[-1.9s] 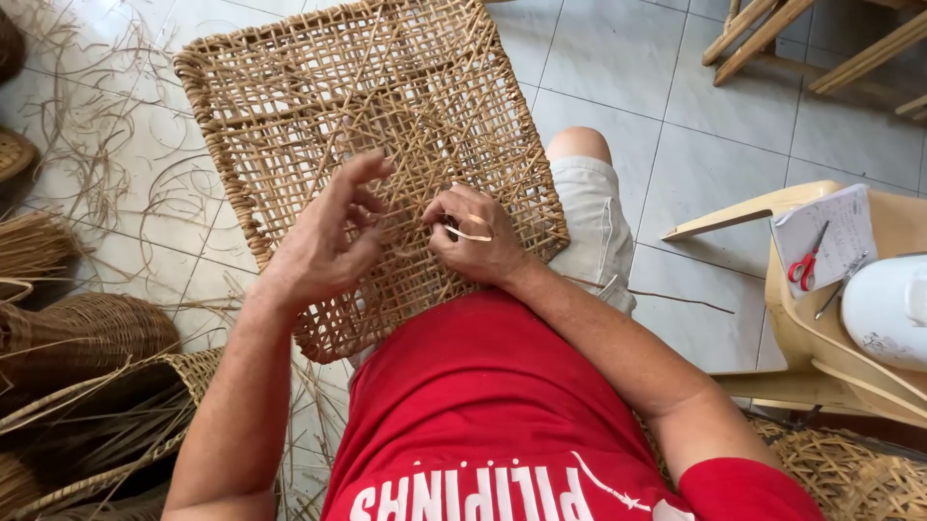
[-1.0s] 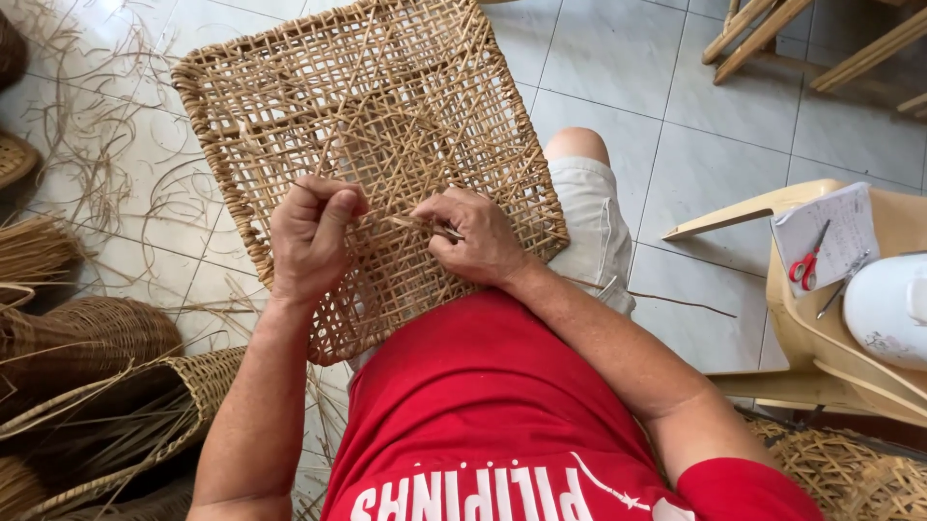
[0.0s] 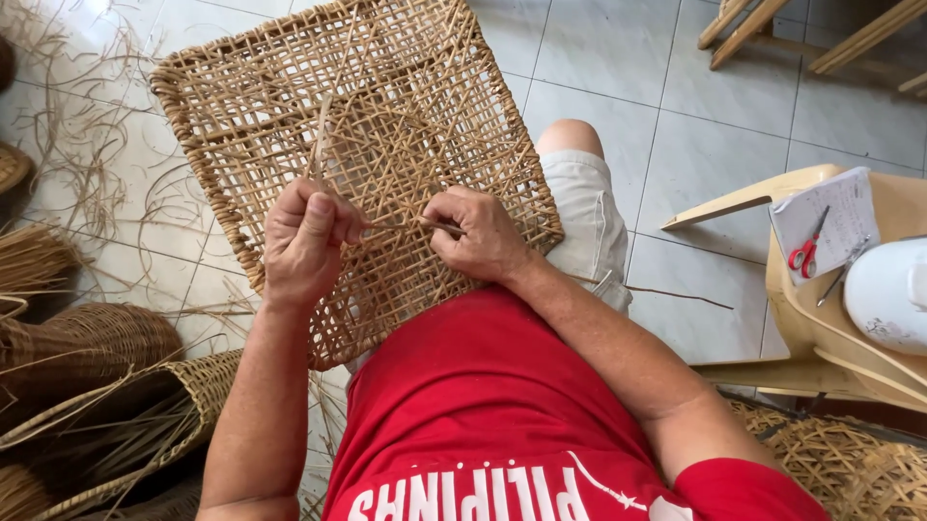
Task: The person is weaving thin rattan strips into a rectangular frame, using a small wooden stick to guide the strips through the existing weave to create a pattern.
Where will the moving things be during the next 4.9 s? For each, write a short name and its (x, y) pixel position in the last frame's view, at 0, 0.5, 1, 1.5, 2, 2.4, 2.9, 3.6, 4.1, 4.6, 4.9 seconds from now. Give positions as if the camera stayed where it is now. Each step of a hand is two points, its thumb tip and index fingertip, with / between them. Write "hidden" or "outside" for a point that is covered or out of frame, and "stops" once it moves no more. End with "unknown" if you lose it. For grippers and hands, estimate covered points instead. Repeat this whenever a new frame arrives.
long thin rattan strip: (397, 226) (421, 210) (408, 255) (385, 246) (392, 224) (398, 224) (387, 302) (387, 216) (408, 217) (399, 216) (380, 222)
left hand: (322, 197)/(338, 218) (406, 268)/(406, 222) (403, 229)/(408, 224) (394, 221)/(395, 214) (381, 218)/(371, 217) (375, 212)/(354, 213) (402, 257)/(391, 212) (335, 192)/(340, 197) (334, 189)/(357, 189) (332, 178)/(362, 188) (279, 167)/(311, 176)
right hand: (439, 227)/(428, 230) (440, 213)/(434, 206) (435, 211)/(426, 211) (423, 217)/(423, 213) (426, 226)/(419, 209) (427, 218)/(425, 210) (425, 223)/(424, 217) (430, 226)/(429, 222) (441, 231)/(442, 227) (425, 207)/(433, 225) (417, 230)/(430, 232)

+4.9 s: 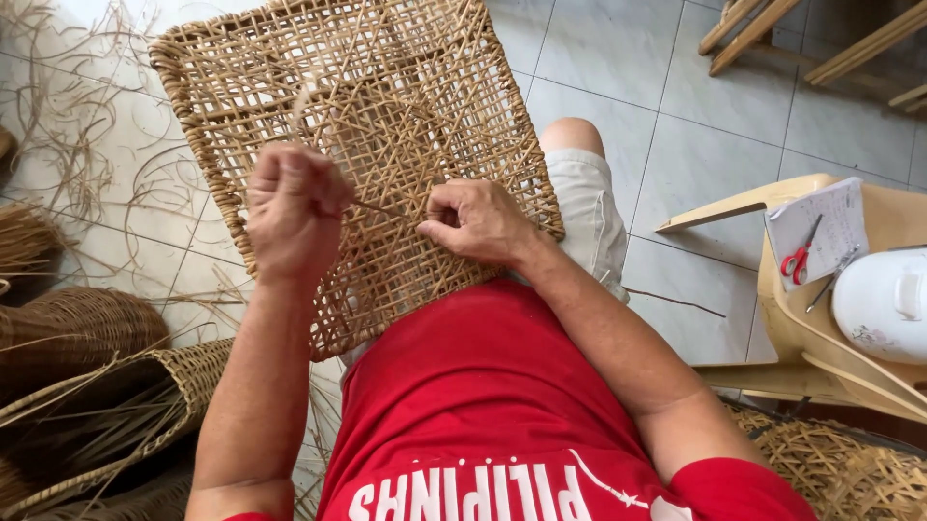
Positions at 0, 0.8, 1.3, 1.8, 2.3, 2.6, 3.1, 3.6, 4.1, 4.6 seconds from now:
rectangular woven rattan frame: (364, 159) (359, 159) (365, 156) (377, 158) (378, 161) (384, 162) (365, 153) (375, 159) stops
long thin rattan strip: (385, 211) (364, 202) (396, 211) (443, 230) (448, 222) (451, 224) (438, 207) (445, 207) (455, 224) (457, 223)
left hand: (285, 150)/(318, 161) (212, 125)/(238, 143) (298, 176)/(344, 188) (301, 150)/(327, 171) (305, 159)/(333, 175) (320, 161)/(348, 173) (280, 134)/(298, 145) (284, 143)/(310, 155) (340, 120)/(357, 140) (326, 121)/(222, 78)
right hand: (422, 222)/(435, 224) (431, 226)/(426, 223) (446, 217)/(436, 218) (548, 274)/(562, 271) (544, 243)/(573, 271) (557, 246)/(588, 270) (534, 233)/(553, 259) (521, 183)/(491, 134) (540, 232)/(536, 207) (540, 234)/(534, 211)

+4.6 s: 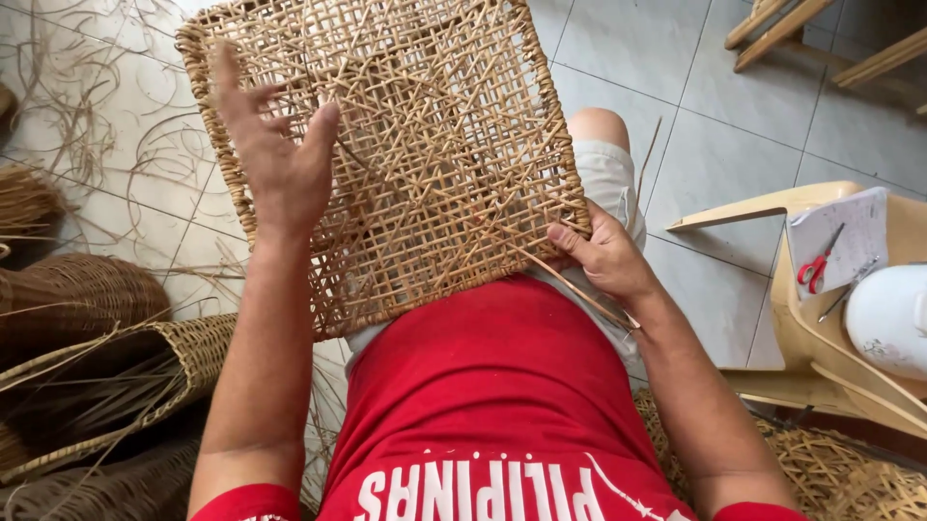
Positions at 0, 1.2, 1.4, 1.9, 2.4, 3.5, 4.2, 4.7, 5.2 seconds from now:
rectangular woven rattan frame: (385, 142) (375, 144) (374, 146) (373, 147) (374, 143) (362, 141) (364, 145) (366, 148) (368, 155)
long thin rattan strip: (463, 213) (461, 216) (461, 216) (415, 193) (401, 191) (391, 184) (388, 218) (389, 233) (346, 306)
left hand: (330, 97)/(220, 45) (195, 250)/(192, 248) (314, 191)/(288, 179) (339, 142)/(314, 161) (291, 137)/(279, 149) (360, 163)/(324, 128) (388, 171)/(371, 174) (382, 161)/(361, 160) (370, 189)/(349, 203)
right hand: (550, 228)/(544, 203) (563, 228)/(555, 191) (569, 241)/(566, 189) (546, 271)/(576, 206) (551, 259)/(577, 276) (475, 232)/(468, 211) (437, 221)/(429, 199) stops

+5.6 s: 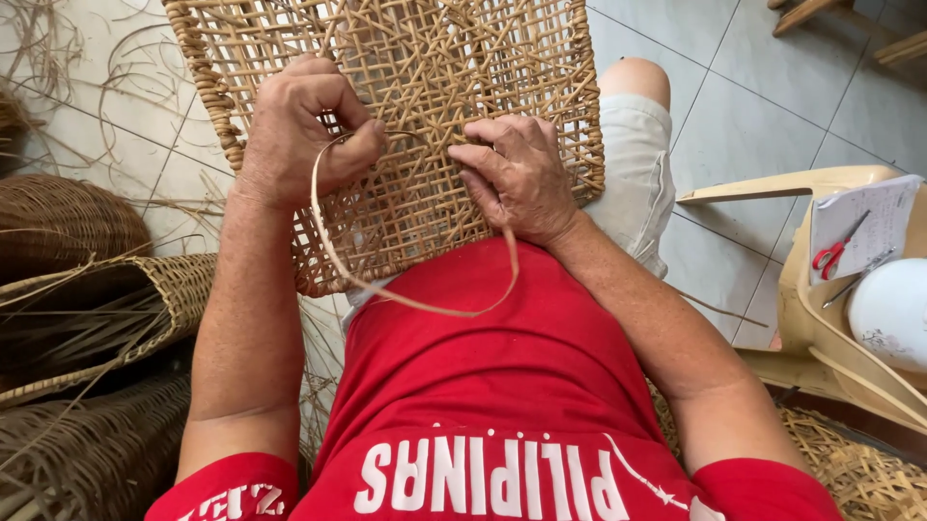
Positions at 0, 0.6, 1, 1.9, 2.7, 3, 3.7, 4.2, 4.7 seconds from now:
rectangular woven rattan frame: (388, 95) (388, 92) (385, 90) (383, 86) (386, 82) (380, 82) (397, 83) (381, 78) (381, 78)
long thin rattan strip: (339, 266) (348, 244) (368, 255) (374, 82) (378, 89) (346, 75) (292, 81) (441, 150) (482, 207)
left hand: (366, 128)/(352, 140) (395, 94)/(364, 100) (420, 121)/(390, 121) (299, 23)/(279, 56) (316, 10)/(279, 45) outside/(271, 9) outside (428, 107)/(410, 94) (428, 99)/(415, 91)
right hand: (460, 167)/(454, 149) (460, 169)/(456, 152) (461, 170)/(455, 152) (459, 166)/(457, 153) (462, 170)/(461, 152) (473, 160)/(461, 144) (435, 189)/(408, 183) (443, 170)/(427, 127) (443, 144)/(430, 127)

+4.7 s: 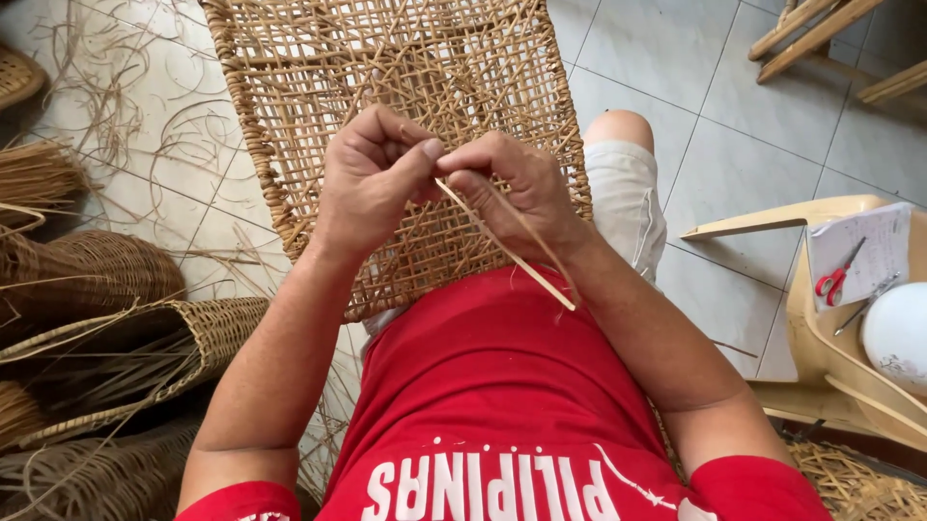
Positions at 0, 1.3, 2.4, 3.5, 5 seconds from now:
long thin rattan strip: (485, 229) (493, 209) (508, 268) (514, 226) (468, 202)
left hand: (438, 143)/(427, 137) (434, 185)/(421, 140) (463, 263)/(477, 245) (459, 262)/(475, 248) (299, 137)/(289, 137)
right hand: (450, 177)/(440, 163) (470, 149)/(466, 139) (443, 190)/(434, 185) (454, 169)/(448, 165) (444, 168)/(444, 162)

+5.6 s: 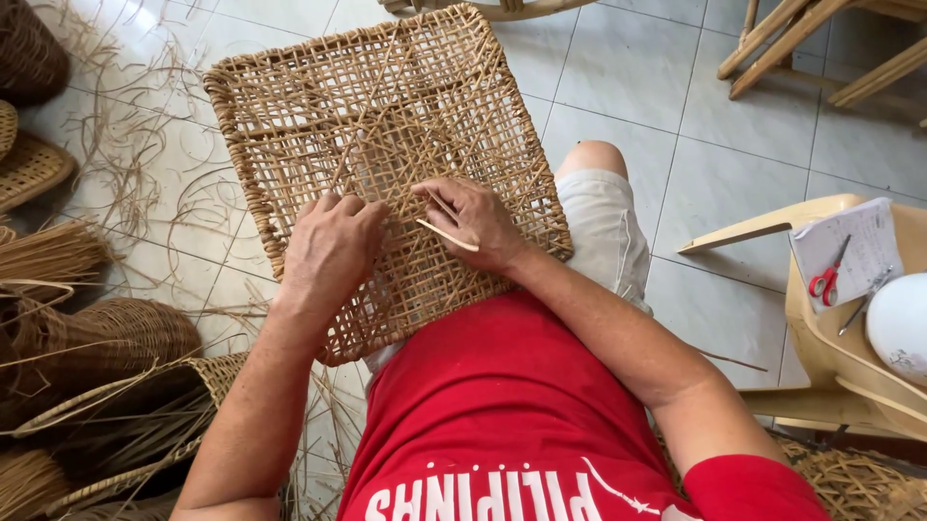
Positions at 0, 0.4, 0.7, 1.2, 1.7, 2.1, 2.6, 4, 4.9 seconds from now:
long thin rattan strip: (449, 236) (450, 216) (464, 215) (468, 221) (472, 225) (475, 219) (464, 218) (360, 215) (347, 206)
left hand: (377, 236)/(380, 220) (367, 249)/(365, 222) (365, 240)/(356, 237) (351, 231)/(355, 207) (402, 244)/(402, 194) (378, 256)/(359, 193) (412, 225)/(412, 223) (329, 206)/(286, 164) (256, 152)/(299, 169)
right hand: (425, 215)/(413, 193) (405, 218)/(406, 190) (412, 213)/(407, 198) (415, 218)/(409, 205) (417, 219)/(412, 205) (418, 217)/(411, 198) (414, 216)/(405, 202) (418, 231)/(410, 206) (492, 233)/(492, 194)

